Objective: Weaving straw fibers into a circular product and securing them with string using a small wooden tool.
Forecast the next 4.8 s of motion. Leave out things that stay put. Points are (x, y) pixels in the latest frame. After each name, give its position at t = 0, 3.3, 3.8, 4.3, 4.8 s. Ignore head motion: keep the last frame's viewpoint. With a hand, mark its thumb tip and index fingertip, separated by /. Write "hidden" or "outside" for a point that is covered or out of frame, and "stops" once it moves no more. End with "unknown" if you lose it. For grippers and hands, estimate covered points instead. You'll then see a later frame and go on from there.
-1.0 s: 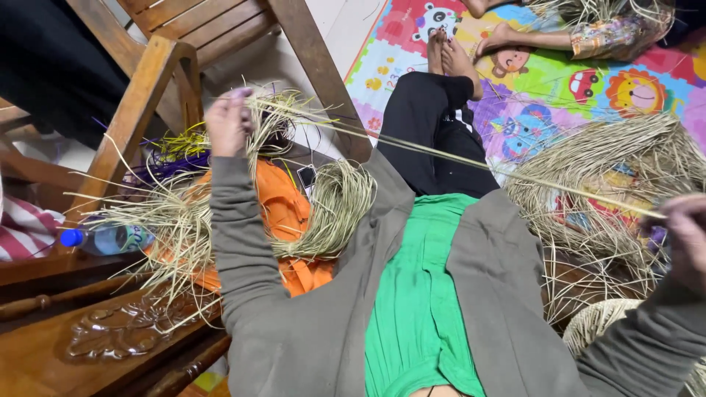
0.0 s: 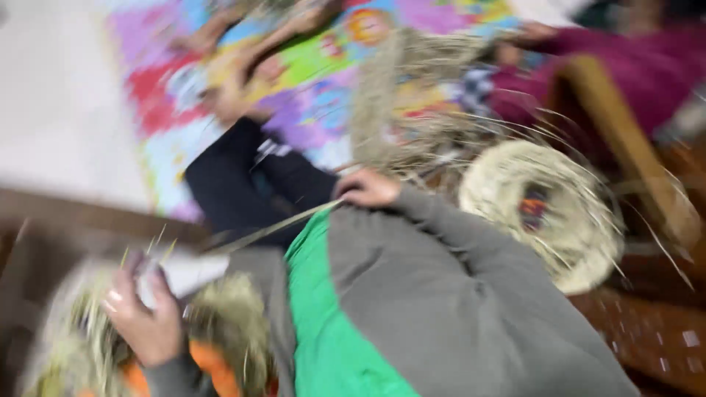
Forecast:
right hand: (345, 201)/(336, 201) (349, 191)/(352, 187) stops

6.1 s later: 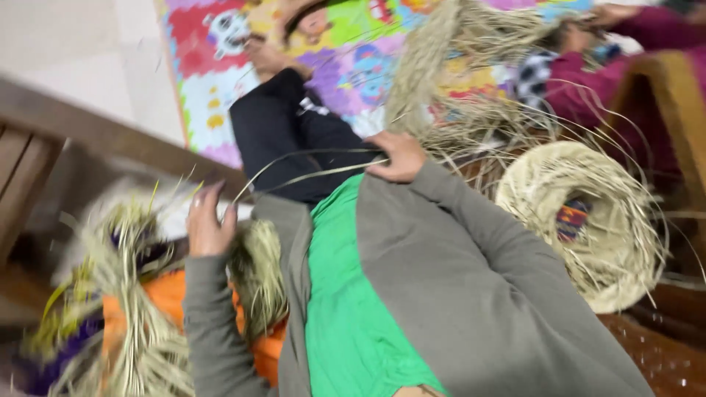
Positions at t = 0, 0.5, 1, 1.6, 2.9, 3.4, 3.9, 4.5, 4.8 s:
long thin straw strand: (309, 176) (273, 190) (235, 201) (232, 229) (259, 237) (284, 182) (333, 161) (428, 131) (424, 113)
left hand: (234, 208)/(224, 182) (206, 234)/(198, 214) (236, 245)/(226, 264) (234, 255)/(228, 267) (248, 259)/(252, 254) (256, 254)/(259, 250) (326, 160)/(313, 130) (418, 156)/(421, 155) (408, 141)/(403, 138)
right hand: (367, 171)/(366, 139) (353, 168)/(342, 133) (282, 211)/(277, 200) (233, 241)/(242, 236) (229, 170)/(230, 172) unknown

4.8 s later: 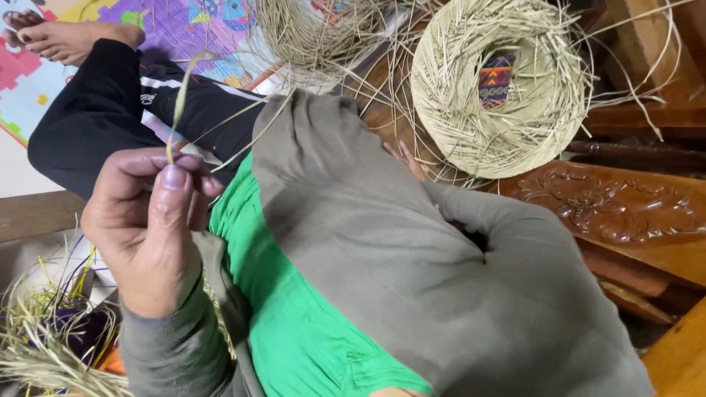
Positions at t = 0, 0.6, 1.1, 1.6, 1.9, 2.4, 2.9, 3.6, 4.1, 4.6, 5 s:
long thin straw strand: (176, 121) (240, 156) (226, 158) (202, 172) (207, 183) (198, 206) (180, 217) (158, 240) (170, 197) (211, 173) (229, 160)
small flat wooden tool: hidden hidden (361, 127) (248, 167) (255, 182) (253, 199) (257, 226) (296, 289) (385, 187) (277, 134) (287, 150)
left hand: (174, 173)/(174, 168) (228, 178)/(233, 172) (227, 179)/(225, 170) (210, 187)/(205, 171) (205, 193)/(202, 182) (159, 196)/(161, 183) (110, 185)/(112, 179) (40, 188)/(42, 185) (34, 220)/(47, 221) (245, 194)/(244, 166) (242, 187)/(244, 178)
right hand: (400, 165)/(394, 146) (404, 153)/(400, 147) (351, 141)/(359, 141) (219, 206)/(220, 188) (229, 192)/(227, 191) (231, 222)/(239, 226) (231, 249)/(246, 249) (283, 337)/(306, 322) (426, 198)/(419, 222) (234, 164)/(232, 161) (253, 177)/(250, 171)

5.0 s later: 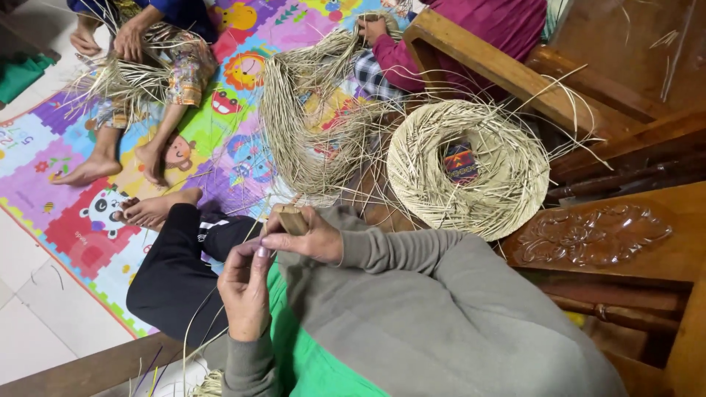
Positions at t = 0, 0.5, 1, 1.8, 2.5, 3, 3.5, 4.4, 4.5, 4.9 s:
long thin straw strand: (254, 234) (224, 275) (222, 278) (231, 242) (248, 261) (194, 270) (206, 281) (224, 261) (212, 268) (166, 302)
small flat wooden tool: (292, 222) (284, 243) (275, 254) (233, 150) (251, 192) (269, 235) (258, 250) (290, 138) (296, 138) (309, 130)
left hand: (263, 253)/(265, 248) (283, 261)/(275, 254) (284, 266)/(274, 268) (210, 313)/(214, 317) unknown
right hand: (270, 242)/(268, 239) (274, 257)/(273, 252) (261, 260)/(280, 245) (226, 153)/(254, 166) (322, 142)/(338, 151) (250, 225)/(251, 242) (238, 267)/(248, 252) (271, 124)/(293, 140) (279, 123)/(299, 137) (296, 121)/(313, 129)

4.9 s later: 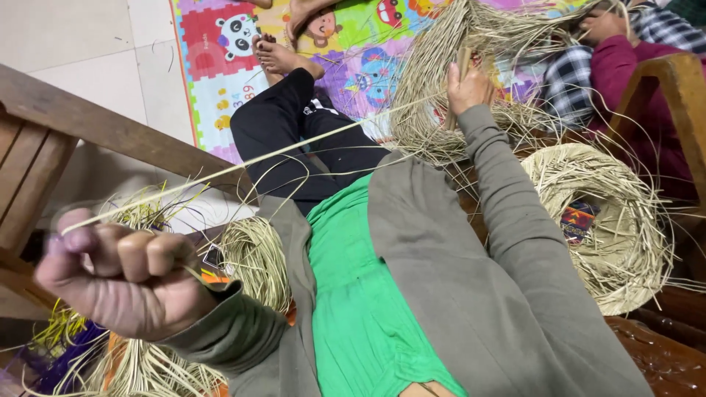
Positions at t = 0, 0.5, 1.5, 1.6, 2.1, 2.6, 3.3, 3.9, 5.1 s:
long thin straw strand: (265, 158) (295, 114) (325, 146) (318, 142) (296, 163) (299, 155) (311, 141) (290, 157) (262, 153)
small flat wooden tool: (459, 79) (382, 143) (453, 121) (519, 75) (350, 168) (329, 182) (402, 44) outside (513, 29)
left hand: (26, 269)/(46, 262) (316, 162)/(315, 159) (258, 168)/(256, 165) (260, 171)/(254, 170) (329, 188)/(326, 185) (329, 192)/(328, 190) (276, 205)/(272, 198) (243, 220)/(235, 222) unknown
right hand: (455, 62)/(462, 81) (371, 105)/(372, 146) (442, 93)/(420, 115) (502, 40)/(486, 72) (338, 178)/(333, 173) (320, 185)/(341, 170) (376, 44)/(393, 27) outside (508, 22)/(512, 53)

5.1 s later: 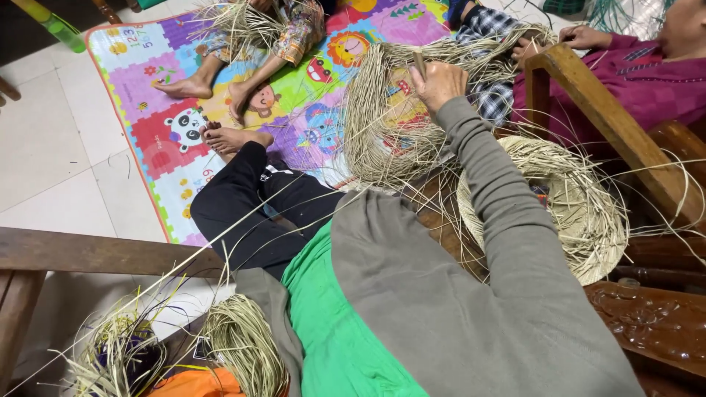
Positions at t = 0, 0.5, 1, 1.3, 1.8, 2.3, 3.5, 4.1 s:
long thin straw strand: (226, 233) (238, 225) (248, 219) (192, 251) (244, 253) (259, 242) (277, 220) (255, 232)
small flat wooden tool: (420, 68) (440, 70) hidden hidden hidden hidden (416, 199) (334, 243)
right hand: (414, 64)/(427, 87) (436, 63)/(447, 88) (441, 147)/(450, 156) (420, 222)/(423, 217) (270, 271)/(248, 267) (289, 232)/(290, 231) (417, 215)/(423, 208) (307, 257)/(275, 239)

